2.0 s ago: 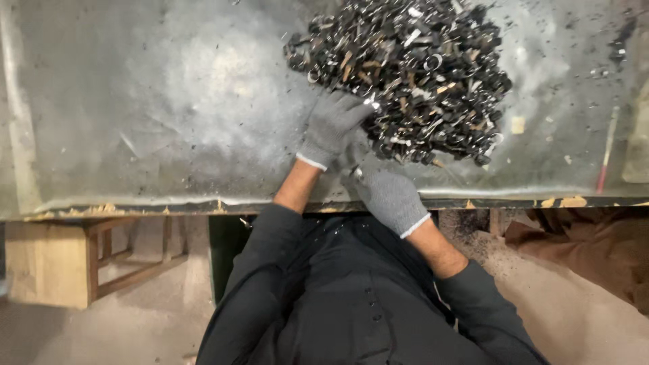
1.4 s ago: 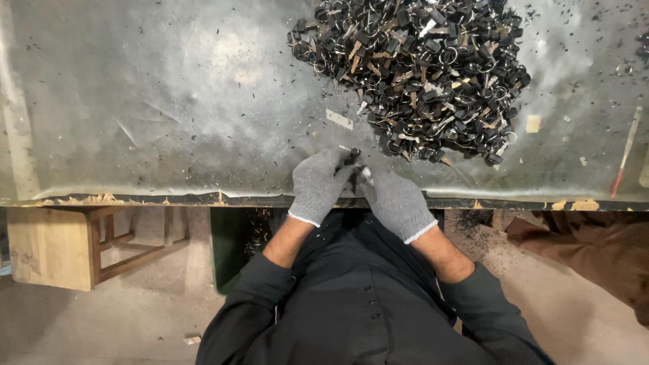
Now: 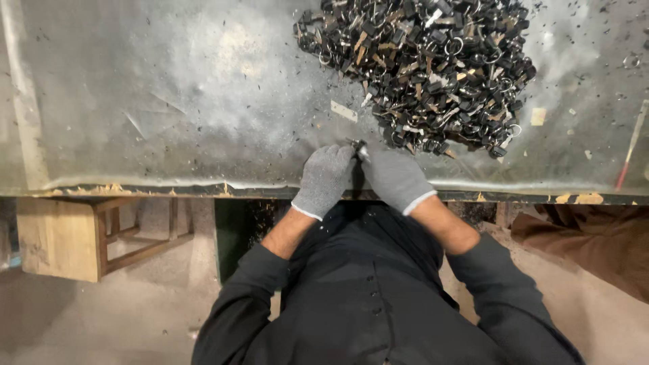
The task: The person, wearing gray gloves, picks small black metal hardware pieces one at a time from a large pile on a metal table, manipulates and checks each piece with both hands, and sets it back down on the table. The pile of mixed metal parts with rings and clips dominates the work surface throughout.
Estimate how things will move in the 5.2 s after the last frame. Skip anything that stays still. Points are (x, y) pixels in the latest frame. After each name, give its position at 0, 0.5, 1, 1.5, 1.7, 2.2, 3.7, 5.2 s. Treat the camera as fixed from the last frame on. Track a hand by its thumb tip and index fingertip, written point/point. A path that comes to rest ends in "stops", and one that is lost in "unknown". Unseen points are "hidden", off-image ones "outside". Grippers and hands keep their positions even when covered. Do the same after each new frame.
small metal trimming tool: (363, 152) (368, 153) (374, 153) (368, 167) (366, 169) (357, 183) (372, 153) (375, 162)
left hand: (351, 161)/(351, 153) (346, 168)/(353, 153) (349, 166)/(345, 146) (353, 175)/(351, 174) (355, 176)/(352, 176) (363, 151)/(362, 138) (353, 167)/(353, 143) (348, 168)/(347, 149)
right hand: (368, 166)/(374, 149) (374, 174)/(373, 164) (368, 167)/(373, 153) (379, 180)/(381, 174) (364, 177)/(374, 169) (359, 195)/(367, 178) (367, 165)/(375, 151) (373, 173)/(385, 158)

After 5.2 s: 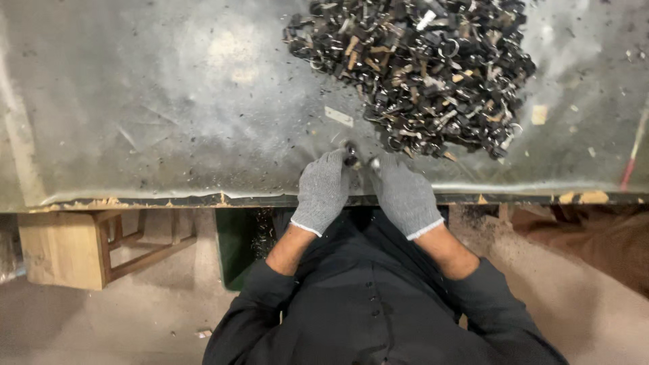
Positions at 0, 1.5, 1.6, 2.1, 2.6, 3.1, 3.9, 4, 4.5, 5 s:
black-headed keys on a ring: (351, 156) (360, 162) (363, 160) (354, 156) (362, 144) stops
small metal trimming tool: (373, 163) (372, 172) (368, 173) (368, 183) (369, 165) (370, 162) (372, 157) (373, 158) (375, 155) (367, 155)
left hand: (346, 170)/(344, 150) (345, 174)/(344, 167) (351, 172)/(347, 170) (336, 160)/(340, 145) (349, 162)/(347, 148) (351, 160)/(350, 154) (351, 164)/(351, 155) (352, 164)/(350, 155) (351, 165)/(353, 154) (346, 164)/(351, 149)
right hand: (372, 174)/(383, 159) (371, 183)/(379, 171) (371, 183)/(377, 174) (372, 194)/(377, 181) (370, 177)/(383, 143) (375, 161)/(376, 138) (368, 169)/(377, 153) (372, 168)/(379, 150) (373, 168)/(379, 141) (374, 164)/(378, 133)

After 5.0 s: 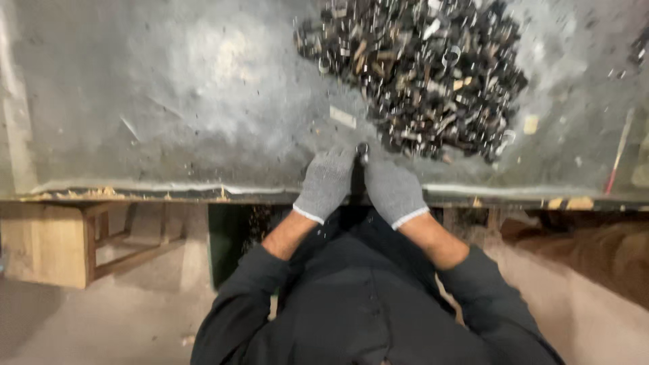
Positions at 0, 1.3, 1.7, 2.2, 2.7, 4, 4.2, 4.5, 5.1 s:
black-headed keys on a ring: (362, 151) (358, 165) (359, 160) (357, 165) hidden hidden hidden hidden hidden
small metal trimming tool: (365, 160) (369, 173) (367, 168) (365, 168) hidden (372, 168) (370, 163) stops
left hand: (345, 169)/(350, 153) (349, 172)/(344, 168) (350, 179)/(346, 177) (352, 174)/(347, 173) (365, 116)/(372, 102) (357, 165)/(350, 139) (356, 168)/(355, 157) (358, 167)/(357, 155) (354, 170)/(354, 160)
right hand: (372, 169)/(377, 139) (369, 186)/(378, 161) (362, 182)/(372, 160) (373, 178)/(376, 164) (361, 183)/(370, 144) (369, 181)/(375, 151) (368, 176)/(374, 149) (377, 171)/(379, 154) (373, 173)/(378, 142)

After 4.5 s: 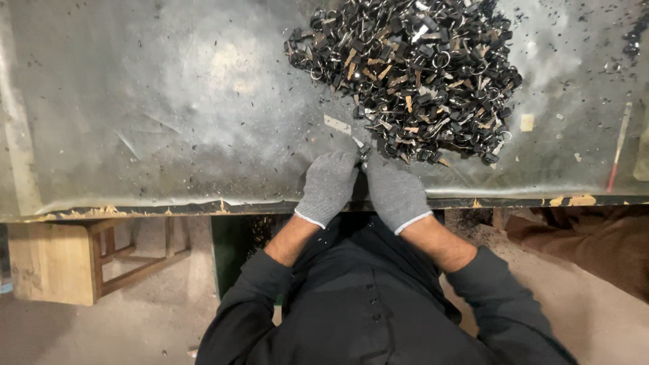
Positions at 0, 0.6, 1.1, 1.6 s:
left hand: (356, 171)/(355, 159) (352, 174)/(353, 164) (349, 177)/(357, 159) (352, 175)/(345, 174)
right hand: (376, 174)/(377, 157) (372, 177)/(376, 144) (370, 181)/(371, 171) (377, 186)/(381, 178)

